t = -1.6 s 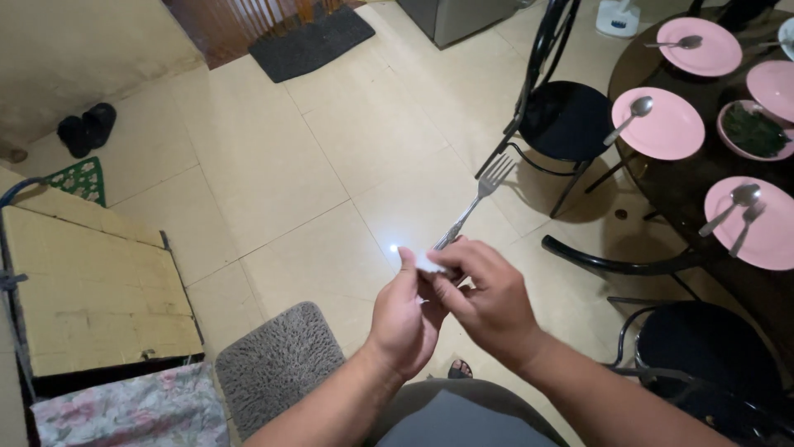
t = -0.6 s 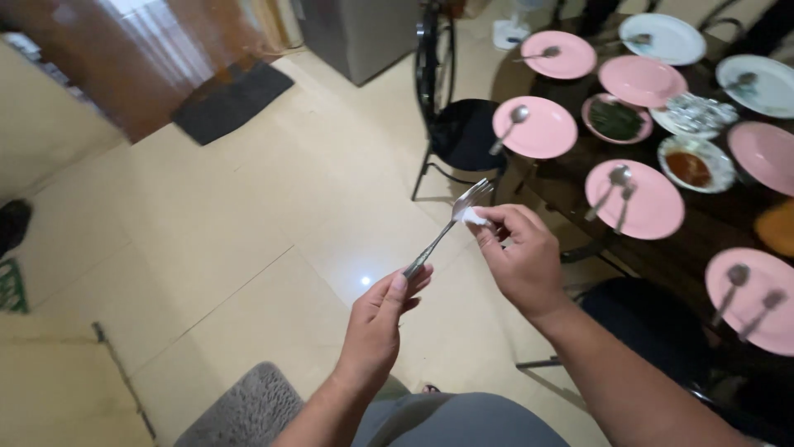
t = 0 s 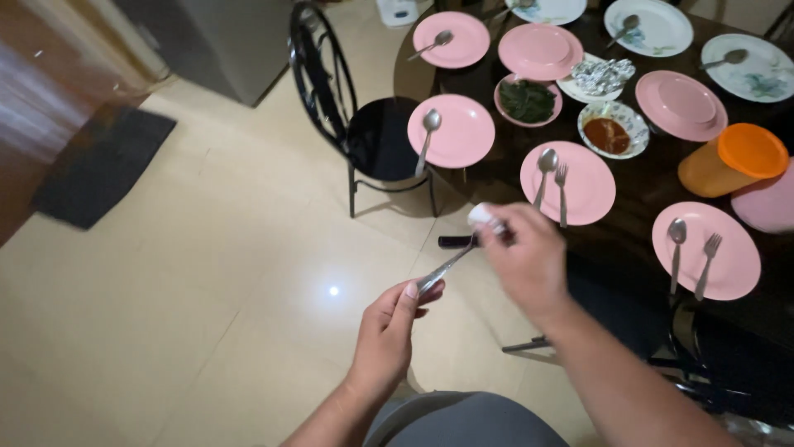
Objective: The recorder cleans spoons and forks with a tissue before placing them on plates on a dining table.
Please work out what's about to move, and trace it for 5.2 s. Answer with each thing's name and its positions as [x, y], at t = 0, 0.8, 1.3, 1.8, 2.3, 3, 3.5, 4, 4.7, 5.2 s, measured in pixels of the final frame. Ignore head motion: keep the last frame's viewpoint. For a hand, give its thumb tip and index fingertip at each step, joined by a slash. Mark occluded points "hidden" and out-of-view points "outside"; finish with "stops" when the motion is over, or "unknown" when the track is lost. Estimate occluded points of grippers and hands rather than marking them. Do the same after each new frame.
metal fork: [452, 261] [421, 149] [440, 145] stops
crumpled white tissue: [483, 217] [502, 139] [509, 141] [525, 136] [537, 143] [727, 407] outside outside outside outside
left hand: [412, 286]/[433, 280] [388, 172]/[398, 175] [440, 176]/[444, 176] [432, 174]/[428, 179] [465, 133]/[471, 134] [491, 114]/[541, 148] [677, 409]/outside outside outside outside
right hand: [479, 228]/[486, 211] [499, 138]/[505, 134] [515, 141]/[515, 143] [531, 134]/[530, 138] [542, 143]/[542, 142] [733, 416]/[729, 397] outside outside unknown

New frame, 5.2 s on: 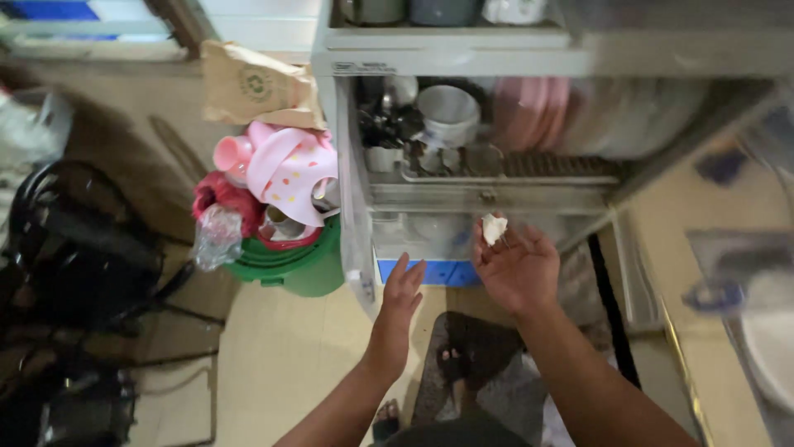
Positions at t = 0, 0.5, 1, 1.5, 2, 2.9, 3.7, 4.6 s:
crumpled white tissue: [494, 228] [462, 136] [477, 134] [498, 144] [484, 141] [253, 400] outside outside
left hand: [398, 286]/[403, 256] [393, 171]/[391, 166] [397, 107]/[375, 102] [398, 102]/[383, 95] [404, 109]/[397, 97] outside outside outside
right hand: [528, 226]/[499, 218] [488, 123]/[464, 125] [500, 119]/[481, 123] [520, 132]/[499, 134] [490, 140]/[479, 131] [240, 431]/[237, 416] outside outside

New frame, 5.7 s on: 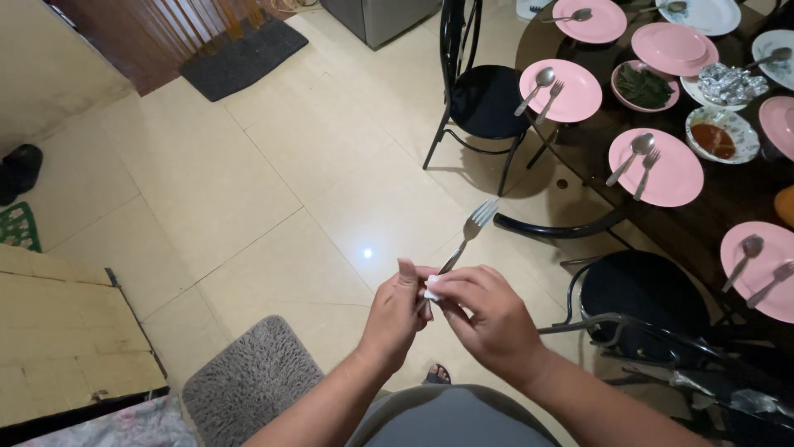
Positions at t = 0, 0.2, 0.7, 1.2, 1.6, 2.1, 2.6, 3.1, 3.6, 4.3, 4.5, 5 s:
metal fork: [457, 255] [447, 250] [393, 239] [420, 245] [438, 246] [439, 250] [449, 263] [454, 250] [472, 239] [408, 119] [398, 99] [381, 77]
crumpled white tissue: [433, 288] [443, 261] [406, 293] [417, 259] [446, 219] [430, 255] [444, 246] [451, 258] [479, 228] [391, 124] [363, 116] [357, 103]
left hand: [408, 261]/[444, 281] [407, 263]/[440, 276] [361, 251]/[429, 246] [392, 265]/[437, 247] [421, 292]/[437, 273] [417, 283]/[420, 291] [426, 289]/[429, 301] [430, 276]/[438, 290] [447, 265]/[452, 276] [366, 125]/[406, 155] [349, 109]/[396, 132] [325, 87]/[390, 102]
right hand: [439, 305]/[434, 287] [451, 275]/[447, 264] [417, 309]/[412, 290] [430, 273]/[421, 259] [452, 230]/[451, 217] [438, 267]/[436, 255] [450, 262]/[449, 251] [456, 274]/[454, 257] [484, 242]/[485, 228] [399, 137]/[397, 121] [368, 132]/[365, 113] [359, 120]/[357, 100]

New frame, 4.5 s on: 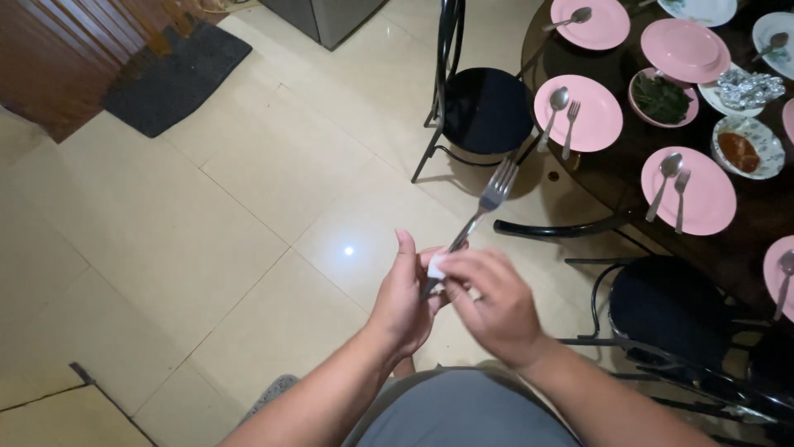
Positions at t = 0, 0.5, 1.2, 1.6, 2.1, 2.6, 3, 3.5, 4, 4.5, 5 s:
metal fork: [469, 227] [442, 201] [467, 203] [471, 222] [469, 223] [469, 210] [465, 209] [468, 216] [482, 154] [557, 62] [572, 52]
crumpled white tissue: [437, 266] [422, 246] [471, 190] [482, 181] [510, 167] [517, 173] [540, 171] [507, 178] [569, 166] [620, 97] [635, 69]
left hand: [398, 235]/[461, 254] [365, 216]/[450, 220] [441, 241]/[461, 234] [439, 251]/[462, 248] [434, 252]/[454, 256] [430, 239]/[445, 250] [419, 229]/[426, 254] [432, 239]/[427, 254] [457, 190]/[464, 199] [538, 90]/[544, 85] [561, 72]/[559, 76]
right hand: [445, 284]/[441, 265] [427, 266]/[425, 246] [476, 202]/[476, 188] [486, 198]/[487, 183] [511, 183]/[516, 165] [523, 189]/[526, 174] [539, 182]/[547, 170] [511, 196]/[513, 177] [570, 166]/[573, 153] [620, 101]/[616, 95] [640, 71]/[638, 66]

